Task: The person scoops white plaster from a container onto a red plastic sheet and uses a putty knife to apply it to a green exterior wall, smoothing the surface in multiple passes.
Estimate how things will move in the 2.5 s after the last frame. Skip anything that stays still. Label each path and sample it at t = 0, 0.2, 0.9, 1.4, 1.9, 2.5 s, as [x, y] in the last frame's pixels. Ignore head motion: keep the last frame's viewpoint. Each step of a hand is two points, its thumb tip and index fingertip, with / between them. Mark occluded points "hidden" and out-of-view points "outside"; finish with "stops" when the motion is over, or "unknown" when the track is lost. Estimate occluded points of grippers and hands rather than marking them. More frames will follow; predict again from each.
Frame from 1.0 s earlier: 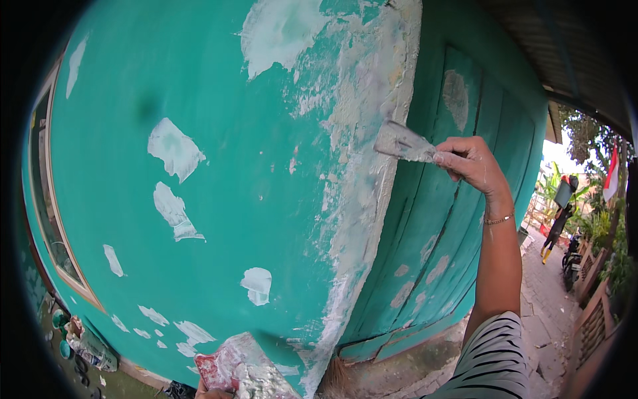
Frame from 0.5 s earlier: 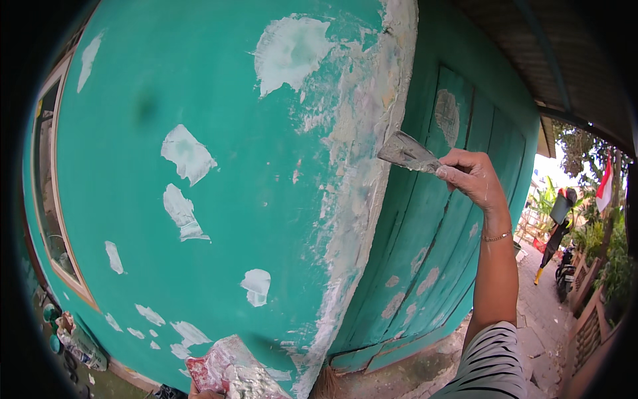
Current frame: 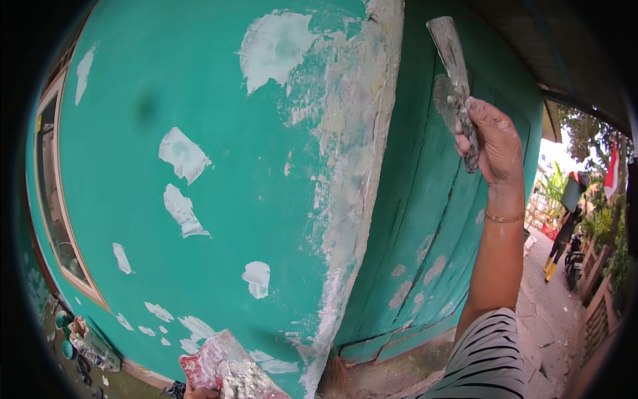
metal putty knife: [461, 90] [481, 129] [423, 282] [444, 245] [412, 184] [423, 127]
plaster-covered red plastic sheet: [230, 373] [239, 370] [203, 392] [205, 389] [218, 385] [229, 370]
left hand: [218, 391]/[208, 363] [216, 387]/[208, 354] outside/[178, 369] outside/[180, 368] outside/[199, 387] [219, 392]/[217, 387]
right hand: [475, 102]/[457, 109] [490, 135]/[467, 138] [436, 324]/[431, 297] [454, 264]/[454, 246] [423, 200]/[419, 193] [437, 142]/[435, 139]

